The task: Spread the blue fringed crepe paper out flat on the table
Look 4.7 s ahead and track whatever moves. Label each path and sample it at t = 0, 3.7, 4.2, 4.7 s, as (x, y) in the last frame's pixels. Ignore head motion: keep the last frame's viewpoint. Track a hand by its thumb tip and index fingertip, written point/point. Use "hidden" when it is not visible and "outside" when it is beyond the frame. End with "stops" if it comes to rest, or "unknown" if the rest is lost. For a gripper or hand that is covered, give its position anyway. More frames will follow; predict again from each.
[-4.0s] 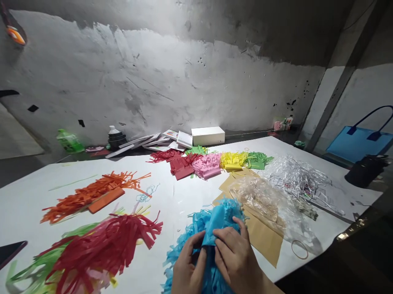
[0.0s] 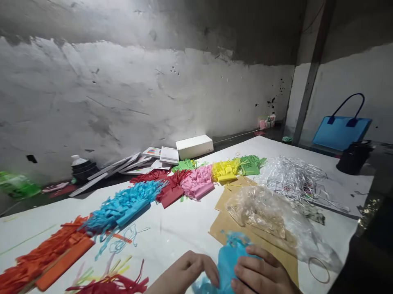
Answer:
blue fringed crepe paper sheet: (228, 263) outside outside outside
right hand: (241, 285)/(234, 288) outside (295, 274)/(282, 260) outside

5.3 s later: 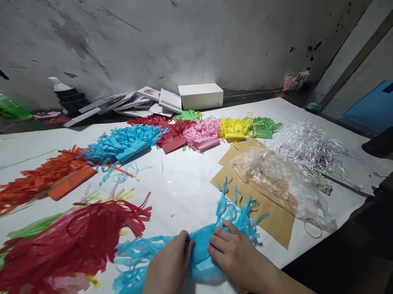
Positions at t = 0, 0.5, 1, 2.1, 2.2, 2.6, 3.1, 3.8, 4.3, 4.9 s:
blue fringed crepe paper sheet: (200, 245) (199, 249) (196, 253) (190, 243) (190, 239) (332, 176) (217, 256) (220, 272) (215, 277) (221, 282)
blue fringed crepe paper sheet: hidden hidden hidden (180, 268) (180, 268) (185, 212) (185, 209) stops
left hand: (185, 242)/(188, 248) (190, 262)/(198, 251) (188, 267)/(192, 261) (204, 286)/(210, 276) (204, 286)/(210, 276) (189, 228)/(192, 220) (204, 276)/(213, 268) (197, 279)/(213, 268) unknown
right hand: (211, 251)/(210, 254) (213, 252)/(212, 258) (217, 244)/(220, 249) (209, 227)/(206, 237) (212, 221)/(207, 229) (350, 182)/(350, 192) (232, 269)/(226, 266) (242, 274)/(230, 267) (241, 275)/(229, 267) (241, 284)/(231, 284)

